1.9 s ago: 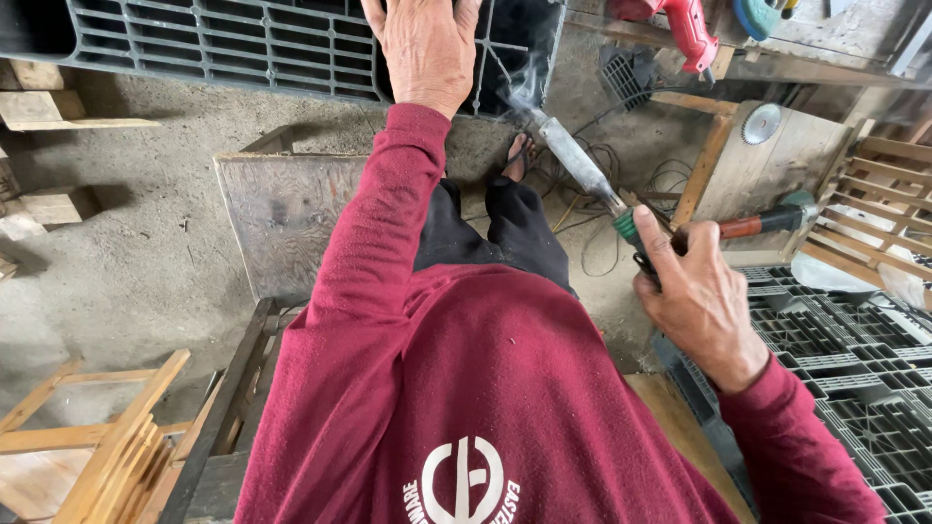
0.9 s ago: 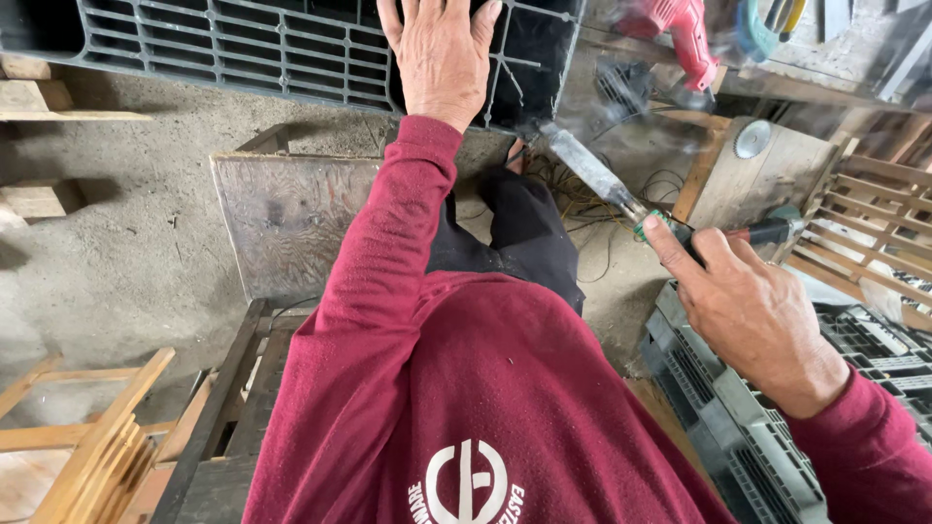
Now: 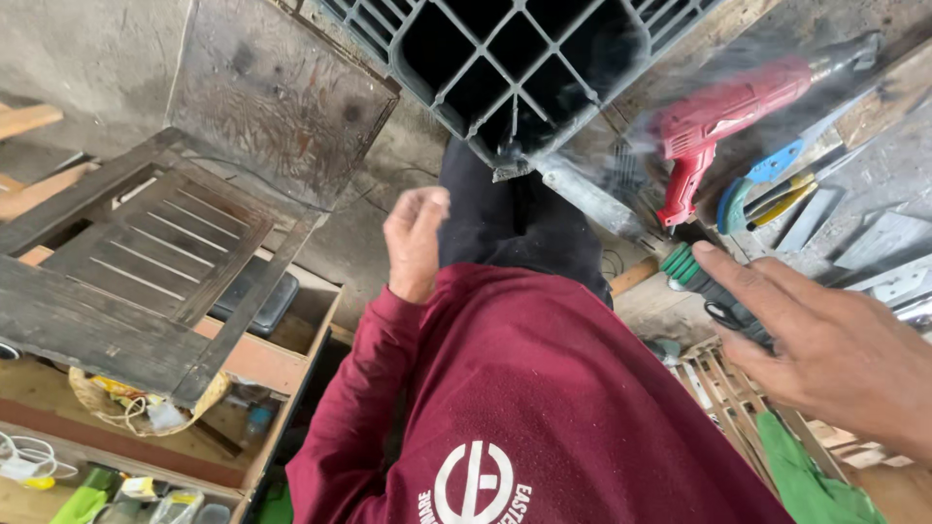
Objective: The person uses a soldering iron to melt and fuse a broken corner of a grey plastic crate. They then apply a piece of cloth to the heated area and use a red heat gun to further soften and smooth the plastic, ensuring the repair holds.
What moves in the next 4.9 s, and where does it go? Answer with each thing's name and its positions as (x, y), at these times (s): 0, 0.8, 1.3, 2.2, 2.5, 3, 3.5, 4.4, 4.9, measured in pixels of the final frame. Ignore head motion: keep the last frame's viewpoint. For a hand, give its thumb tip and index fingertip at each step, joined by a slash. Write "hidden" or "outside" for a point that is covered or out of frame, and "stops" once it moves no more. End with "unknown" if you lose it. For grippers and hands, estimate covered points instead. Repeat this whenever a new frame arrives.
green-handled soldering iron: (658, 247) (580, 184) (571, 160) (584, 155) (588, 155) (585, 158) (589, 156) (567, 158) (567, 163)
left hand: (438, 194)/(444, 191) (434, 169)/(476, 187) (423, 169)/(470, 176) (414, 170)/(471, 170) (411, 169)/(472, 168) (409, 173)/(471, 169) (407, 173)/(468, 169) (402, 178)/(462, 175) (398, 179)/(461, 176)
right hand: (720, 351)/(699, 242) (673, 244)/(628, 169) (665, 206)/(608, 140) (684, 204)/(625, 135) (686, 203)/(628, 135) (673, 206)/(618, 135) (673, 212)/(609, 136) (638, 209)/(592, 130) (630, 217)/(596, 143)

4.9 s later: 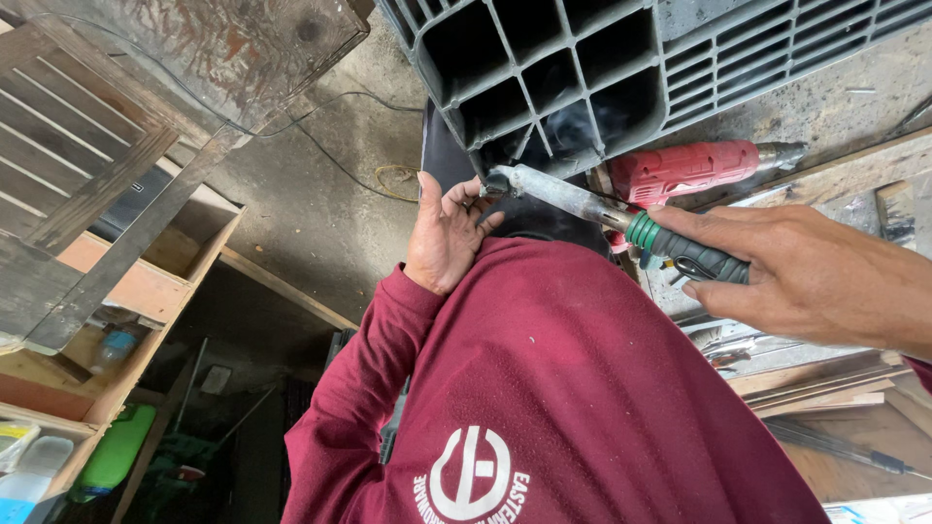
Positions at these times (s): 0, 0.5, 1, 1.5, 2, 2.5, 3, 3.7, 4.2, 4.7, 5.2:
green-handled soldering iron: (623, 221) (629, 227) (623, 222) (620, 222) (626, 213) (623, 212) (631, 214) (626, 225) (626, 226) (655, 244) (623, 259)
left hand: (416, 177)/(482, 186) (415, 175)/(478, 187) (416, 178)/(482, 185) (431, 189)/(487, 186) (448, 190)/(481, 184) (437, 194)/(484, 183) (434, 191)/(482, 184) (429, 185)/(484, 176) (429, 181)/(487, 177) (470, 172)/(443, 116) (524, 151)/(540, 63)
right hand: (682, 298)/(656, 208) (692, 302)/(663, 208) (699, 298)/(657, 219) (699, 296)/(650, 214) (707, 288)/(662, 207) (711, 287)/(655, 207) (724, 283)/(672, 213) (767, 299)/(660, 240) (755, 306)/(658, 245) (688, 320)/(671, 255) (639, 322)/(634, 274)

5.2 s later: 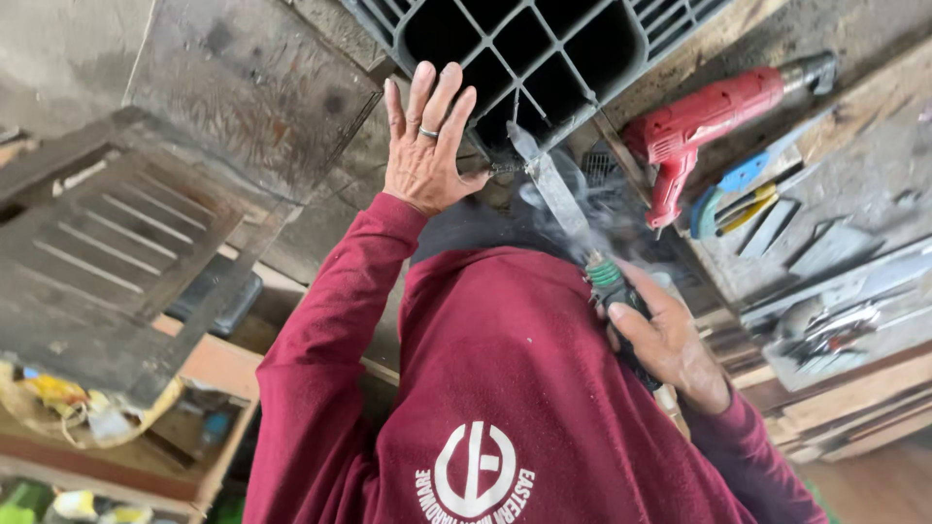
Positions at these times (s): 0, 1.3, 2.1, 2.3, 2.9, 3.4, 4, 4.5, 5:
green-handled soldering iron: (591, 253) (571, 249) (562, 248) (564, 248) (560, 246) (557, 248) (572, 238) stops
left hand: (485, 172)/(472, 94) (495, 133)/(478, 44) (500, 123)/(470, 38) (499, 122)/(472, 35) (503, 124)/(469, 32) (505, 121)/(475, 33) (502, 118)/(475, 27) (498, 117)/(470, 26) (495, 114)/(474, 22)
right hand: (616, 311)/(607, 265) (586, 299)/(591, 251) (574, 298)/(584, 254) (575, 297)/(584, 254) (572, 296)/(576, 249) (569, 296)/(580, 252) (573, 308)/(589, 252) (580, 303)/(586, 248) (569, 306)/(590, 250)

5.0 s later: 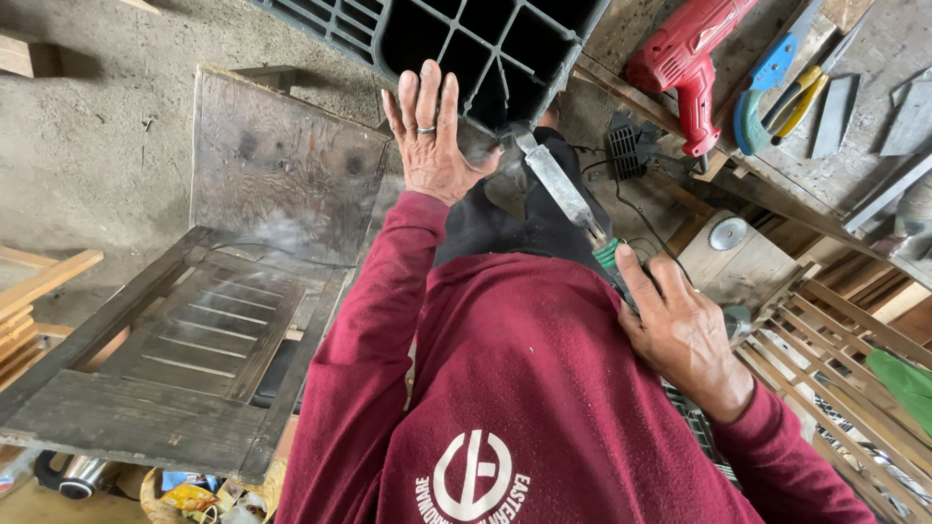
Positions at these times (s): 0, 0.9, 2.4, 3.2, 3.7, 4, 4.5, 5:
green-handled soldering iron: (597, 237) (584, 238) (579, 243) (595, 246) (841, 231) outside outside outside
left hand: (501, 143)/(450, 77) (497, 140)/(437, 72) (497, 131)/(439, 68) (499, 141)/(440, 74) (780, 272)/(792, 257) (859, 238)/(877, 221) outside outside
right hand: (623, 306)/(624, 246) (620, 293)/(594, 258) (610, 299)/(598, 253) (624, 310)/(609, 257) (766, 275)/(803, 248) (895, 226)/outside outside outside

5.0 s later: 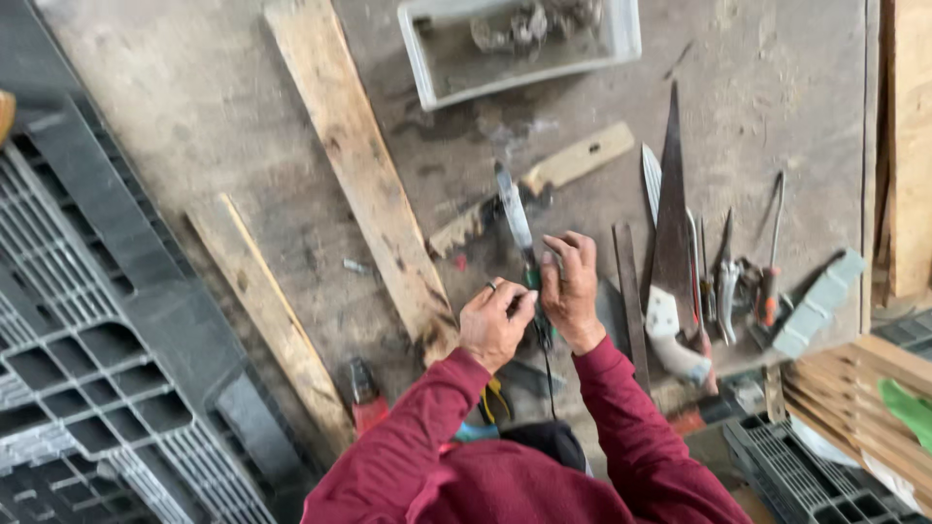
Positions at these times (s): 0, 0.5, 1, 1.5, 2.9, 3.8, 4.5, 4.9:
green-handled soldering iron: (529, 259) (542, 188) stops
crumpled grey cloth: (533, 25) outside outside outside outside (469, 440) outside hidden
left hand: (530, 291)/(523, 288) (511, 16)/outside (534, 5)/outside outside (514, 20)/outside (480, 467)/(453, 428) outside outside
right hand: (546, 256)/(549, 237) (540, 47)/(540, 20) (531, 55)/(531, 39) (527, 50)/outside (528, 11)/outside (490, 451)/(467, 407) outside outside

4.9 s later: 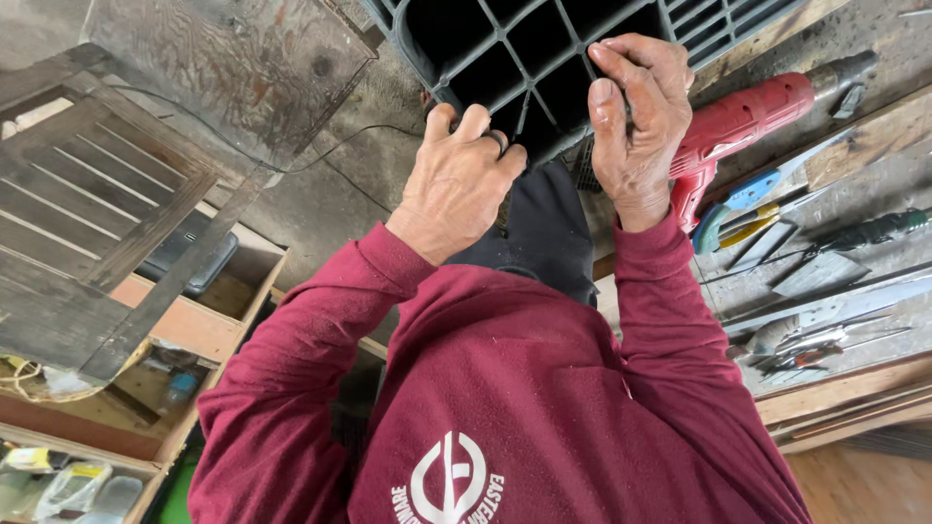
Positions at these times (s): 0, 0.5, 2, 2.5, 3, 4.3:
red heat gun: (740, 119) (740, 119) (694, 68) (672, 91) (668, 157) (725, 189)
crumpled grey cloth: hidden hidden (474, 128) (464, 92) outside outside
left hand: (504, 176)/(513, 156) (517, 175)/(520, 148) (479, 142)/(476, 123) (456, 121)/(451, 82) outside outside
right hand: (597, 82)/(595, 53) (578, 82)/(575, 58) (641, 157)/(699, 117) (640, 158)/(679, 122) (610, 218)/(616, 208) (713, 269)/(694, 239)

